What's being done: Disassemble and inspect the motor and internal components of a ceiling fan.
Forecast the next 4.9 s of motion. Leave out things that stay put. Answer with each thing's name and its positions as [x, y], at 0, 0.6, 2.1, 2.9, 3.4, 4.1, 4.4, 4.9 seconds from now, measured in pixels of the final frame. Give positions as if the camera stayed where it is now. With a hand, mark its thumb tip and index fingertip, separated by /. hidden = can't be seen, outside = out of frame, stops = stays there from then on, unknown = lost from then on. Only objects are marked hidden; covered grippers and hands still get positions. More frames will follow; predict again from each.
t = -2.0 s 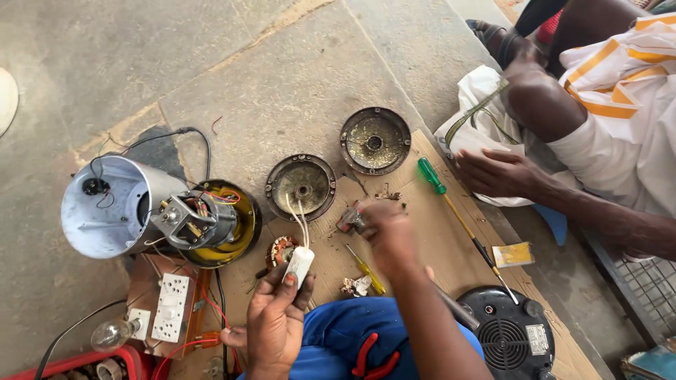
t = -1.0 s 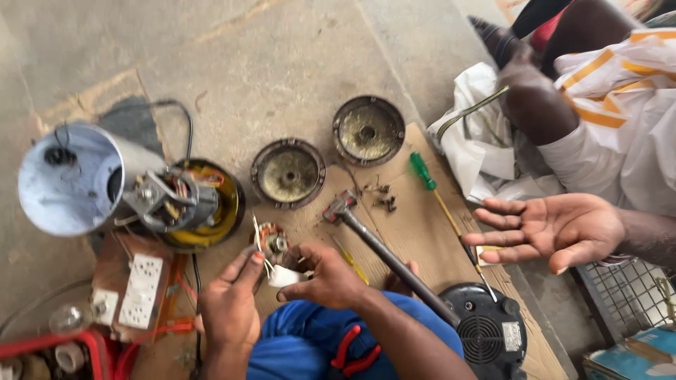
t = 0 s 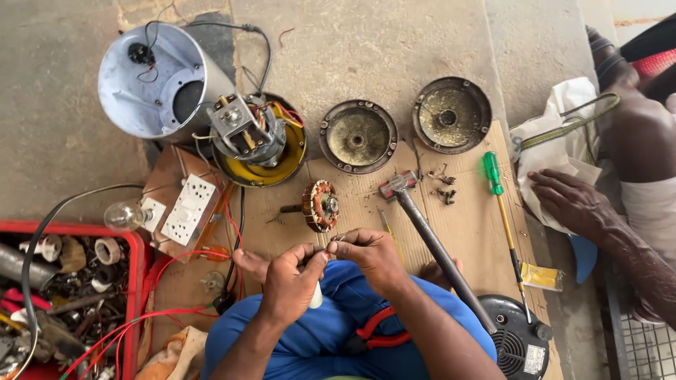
white cylindrical capacitor with wires: [315, 296] [183, 275] hidden hidden hidden hidden hidden [195, 202]
left hand: [325, 255]/[328, 255] [178, 234]/[176, 232] [194, 209]/[196, 207] [196, 201]/[198, 200] [200, 204]/[201, 200] [195, 206]/[197, 202] [171, 163]/[164, 158] [203, 146]/[200, 140]
right hand: [336, 245]/[334, 245] [424, 220]/[425, 221] [420, 241]/[422, 235] [424, 243]/[424, 236] [421, 241]/[421, 235] [417, 240]/[416, 234] [414, 238]/[414, 232] [411, 238]/[413, 231]

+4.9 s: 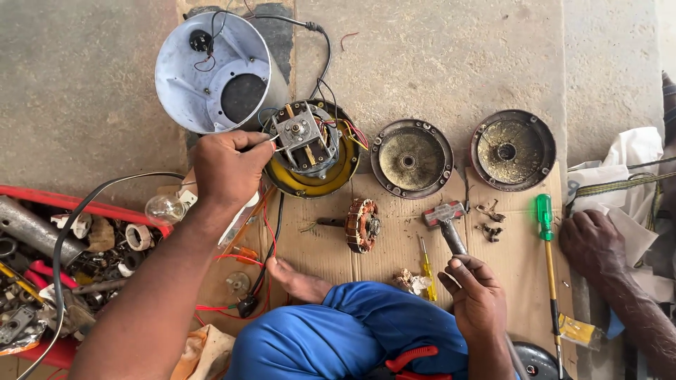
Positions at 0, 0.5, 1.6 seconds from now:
white cylindrical capacitor with wires: [251, 198] [250, 196] [402, 300]
left hand: [269, 141]/[265, 134] [268, 141]/[264, 136] [414, 267]/[415, 263]
right hand: [457, 265]/[459, 257] [458, 263]/[459, 256] [426, 268]/[422, 269]

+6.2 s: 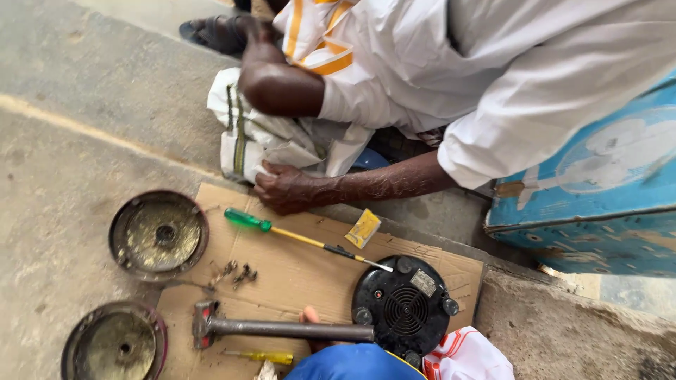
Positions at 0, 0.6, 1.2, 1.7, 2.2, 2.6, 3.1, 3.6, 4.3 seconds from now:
left hand: [233, 378]/[237, 359] outside outside outside outside outside outside outside outside
right hand: [309, 251]/[284, 233] outside outside [260, 371]/[256, 368] stops

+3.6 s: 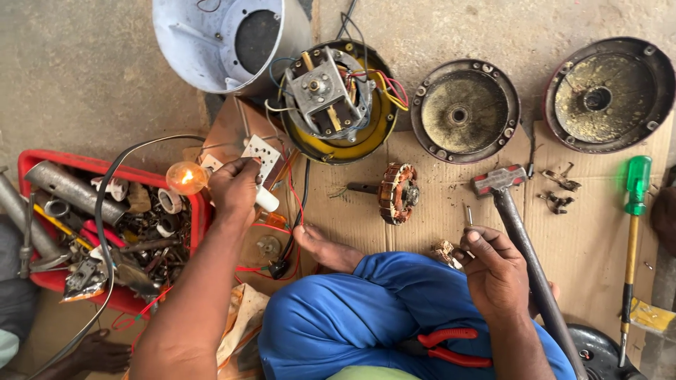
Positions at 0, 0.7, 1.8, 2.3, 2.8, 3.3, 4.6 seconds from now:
white cylindrical capacitor with wires: [265, 198] [266, 198] [266, 198] [315, 228] [475, 327] [478, 322] [612, 228]
left hand: [257, 161]/[257, 161] [259, 162]/[258, 161] [260, 162]/[258, 160] [280, 198]/[284, 195] [423, 254]/[427, 254] [426, 258]/[428, 257] [357, 208]/[360, 208]
right hand: [474, 236]/[471, 230] [474, 236]/[469, 230] [471, 236]/[466, 231] [456, 243]/[451, 234] [446, 258]/[436, 253] [447, 253]/[441, 253] [589, 220]/[583, 221]

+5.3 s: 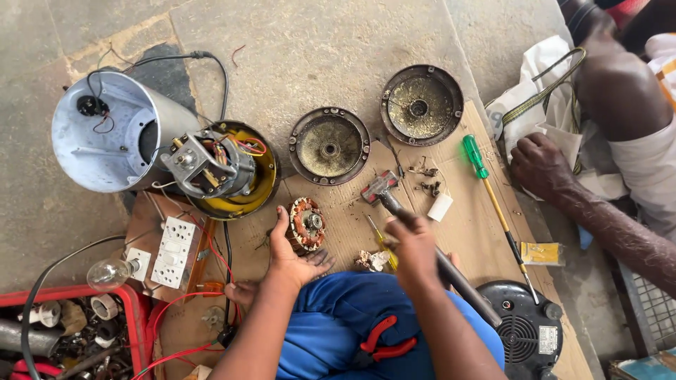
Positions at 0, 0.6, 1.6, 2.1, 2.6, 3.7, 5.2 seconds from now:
copper-wound fan stator with shaft: [306, 225] [311, 239] [330, 248] [330, 251] [341, 261] [331, 261] [331, 251]
left hand: [280, 208]/[309, 231] [299, 227]/[308, 228] [344, 278]/[302, 214] [348, 284]/[301, 216] [362, 296]/[308, 220] [349, 299]/[302, 204] [347, 278]/[286, 206]
right hand: [392, 220]/[397, 210] [357, 230]/[364, 216] [385, 258]/[369, 232] [380, 254]/[365, 232] [389, 239]/[365, 231] [358, 231]/[354, 221] [368, 241]/[355, 215]

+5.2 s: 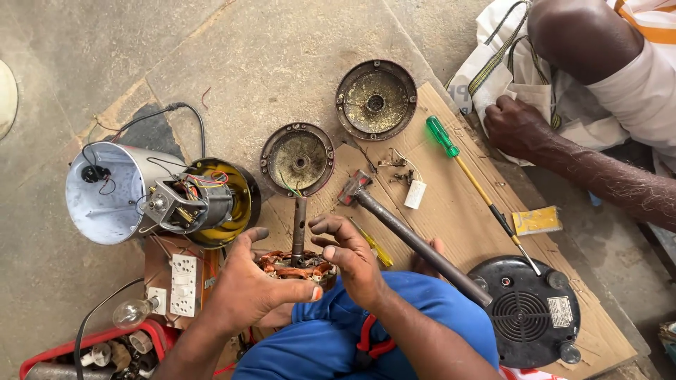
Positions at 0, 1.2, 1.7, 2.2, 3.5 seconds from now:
copper-wound fan stator with shaft: [297, 268] [317, 237] [386, 180] [412, 185] [404, 208]
left hand: [313, 291]/[258, 234] [327, 238]/[280, 206] unknown
right hand: [330, 252]/[318, 230] [349, 231]/[313, 222] [429, 187]/[384, 163] [457, 197]/[416, 171] [428, 214]/[394, 193]

